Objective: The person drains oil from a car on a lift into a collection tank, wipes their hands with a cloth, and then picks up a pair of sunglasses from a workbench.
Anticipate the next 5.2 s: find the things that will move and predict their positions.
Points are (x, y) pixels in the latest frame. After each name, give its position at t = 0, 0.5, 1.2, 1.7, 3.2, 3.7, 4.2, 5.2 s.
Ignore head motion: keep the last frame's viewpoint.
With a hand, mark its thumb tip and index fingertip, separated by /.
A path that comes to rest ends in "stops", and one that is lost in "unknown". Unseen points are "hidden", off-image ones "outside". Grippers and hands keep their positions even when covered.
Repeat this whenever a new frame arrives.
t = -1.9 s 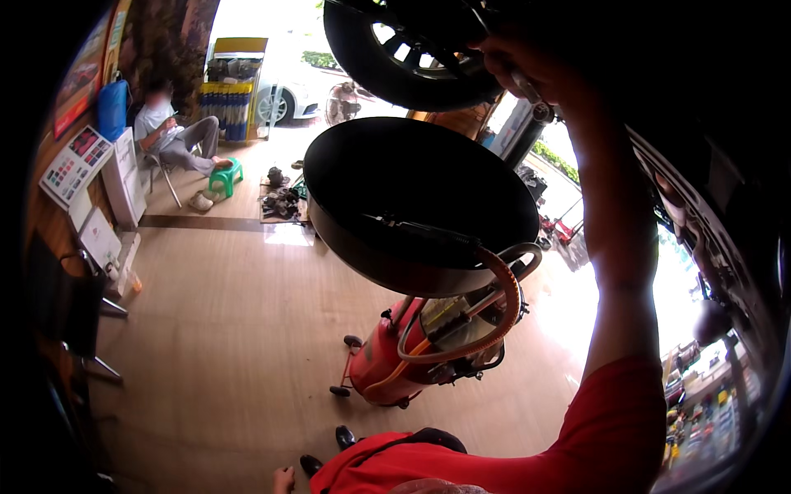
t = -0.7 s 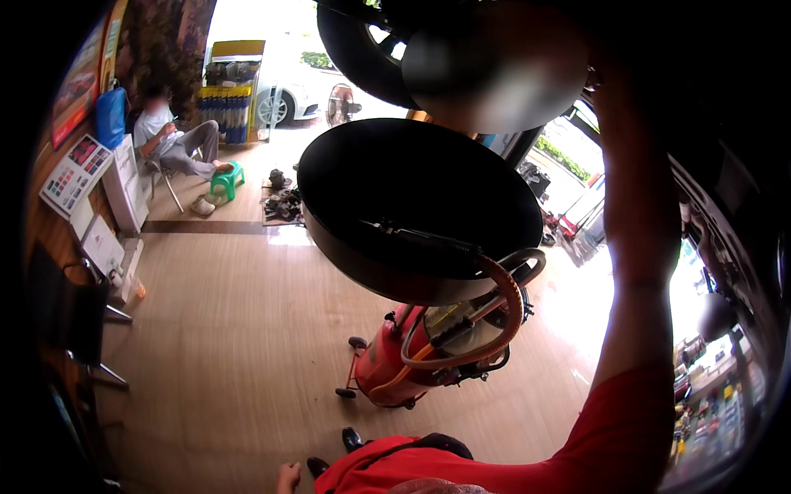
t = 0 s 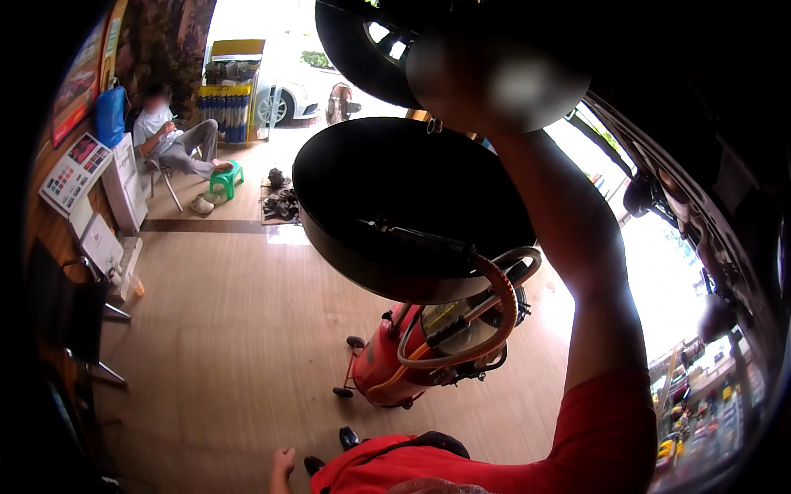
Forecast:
silver double-ended ring wrench: (445, 84) (266, 350) (250, 425) (248, 386) (400, 71) (523, 64) (415, 71) (423, 69)
left hand: (292, 449)/(291, 452) (265, 418)/(255, 326) (216, 420)/(229, 416) (234, 370)/(248, 380) (254, 420)/(261, 419) (265, 425)/(271, 425) (288, 433)/(291, 432) (291, 422)/(294, 423)
right hand: (422, 74)/(434, 72) (320, 362)/(317, 334) outside outside (392, 66)/(403, 70) (486, 30)/(494, 48) (407, 50)/(407, 69) (430, 63)/(440, 69)

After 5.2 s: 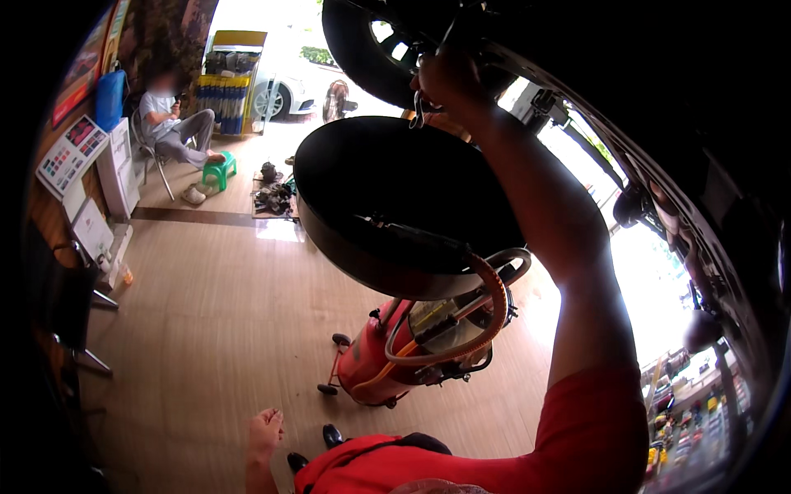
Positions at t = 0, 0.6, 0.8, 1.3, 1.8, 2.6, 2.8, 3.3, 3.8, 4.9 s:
silver double-ended ring wrench: (430, 69) (545, 57) (449, 73) (508, 68) (452, 76) (451, 75) (444, 92) hidden hidden (454, 95)
left hand: (277, 414)/(280, 415) (272, 413)/(274, 414) (277, 414)/(279, 414) (283, 416)/(284, 416) (289, 420)/(289, 421) (291, 420)/(288, 419) stops
right hand: (438, 65)/(447, 71) (510, 32)/(512, 42) (442, 63)/(446, 57) (482, 56)/(479, 60) (457, 64)/(462, 67) (444, 76)/(456, 92) (455, 78)/(466, 93) (499, 38)/(511, 54) (473, 67)/(484, 87) (457, 80)/(467, 87)

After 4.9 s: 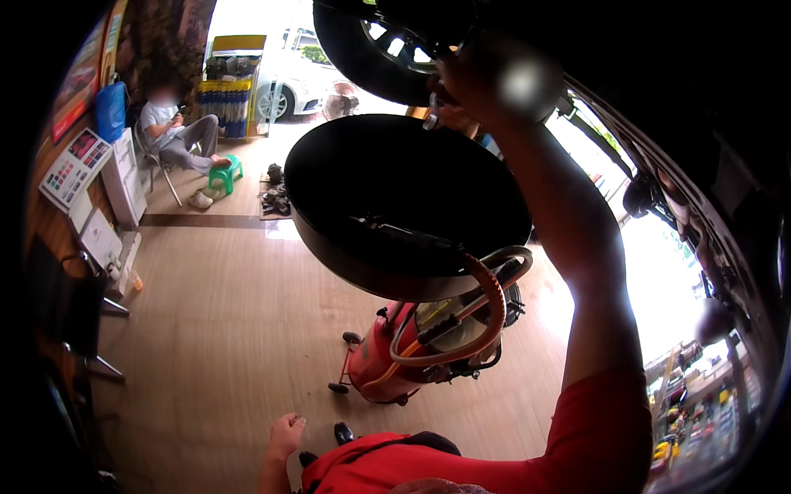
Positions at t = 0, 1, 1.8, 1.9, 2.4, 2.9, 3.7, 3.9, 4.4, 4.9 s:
silver double-ended ring wrench: (436, 89) hidden (431, 60) (417, 67) (260, 324) (244, 405) (228, 362) (232, 203) (504, 45) (469, 44)
left hand: (301, 421)/(297, 420) (296, 424)/(292, 424) (294, 405)/(298, 407) (284, 384)/(282, 374) (231, 309)/(258, 313) (221, 400)/(233, 400) (206, 351)/(217, 349) (248, 222)/(272, 191) (266, 362)/(271, 345) (251, 413)/(257, 409)
right hand: (438, 73)/(449, 79) (456, 77)/(459, 56) (416, 61)/(422, 68) (409, 57)/(402, 72) (354, 225)/(333, 233) outside (324, 159)/(323, 110) (338, 291)/(309, 244) (484, 19)/(475, 22) (455, 35)/(455, 49)

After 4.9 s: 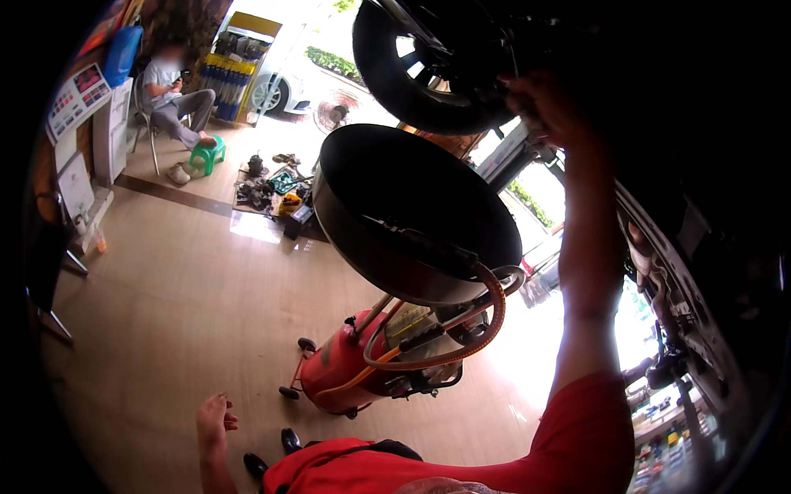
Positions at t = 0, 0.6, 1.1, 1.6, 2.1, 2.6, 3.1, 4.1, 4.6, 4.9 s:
silver double-ended ring wrench: (522, 94) (523, 87) (524, 82) (498, 98) (572, 107) (493, 117) (571, 110) (551, 112) (491, 99) (530, 113)
left hand: (220, 399)/(226, 397) (217, 404)/(223, 404) (232, 403)/(237, 409) (234, 418)/(232, 416) (244, 411)/(242, 410) (251, 416)/(248, 419) (234, 430)/(233, 432) (241, 409)/(246, 414) (253, 410)/(256, 410) (248, 415)/(249, 414)
right hand: (514, 84)/(509, 94) (540, 92)/(531, 86) (514, 87)/(514, 90) (494, 75)/(488, 84) (566, 82)/(547, 74) (491, 93)/(495, 95) (550, 74)/(536, 71) (535, 82)/(525, 88) (487, 98)/(498, 85) (522, 81)/(516, 90)

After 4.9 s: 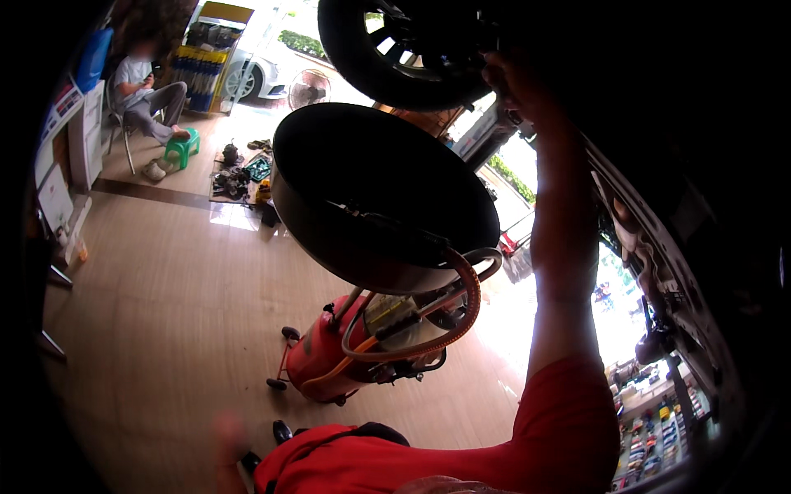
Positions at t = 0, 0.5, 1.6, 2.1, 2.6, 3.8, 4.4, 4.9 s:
silver double-ended ring wrench: (501, 84) (517, 67) (243, 385) (213, 411) (224, 411) (226, 411) (226, 409) (223, 405)
left hand: (234, 415)/(235, 413) (231, 412)/(238, 417) (201, 374)/(222, 378) (182, 405)/(197, 407) (197, 406)/(210, 407) (202, 409)/(214, 409) (200, 406)/(212, 405) (199, 403)/(209, 400)
right hand: (490, 50)/(485, 60) (488, 44)/(480, 48) outside outside outside (474, 9)/outside outside outside

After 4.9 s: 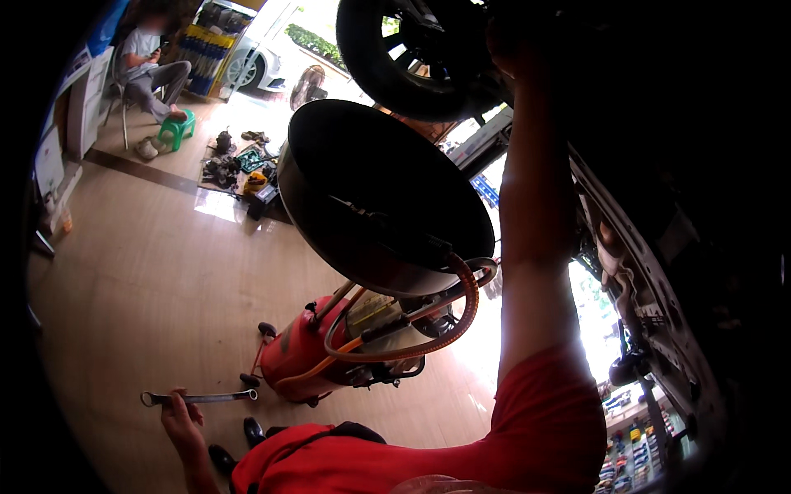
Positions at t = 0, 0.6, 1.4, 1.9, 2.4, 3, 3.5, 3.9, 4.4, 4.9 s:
right hand: (519, 10)/(512, 12) (516, 7)/(513, 12) (517, 5)/(515, 12) (508, 5)/(509, 15) (514, 4)/(513, 15) (507, 7)/(509, 15) (525, 12)/(521, 20) outside (522, 12)/(525, 11) (544, 79)/(539, 71)

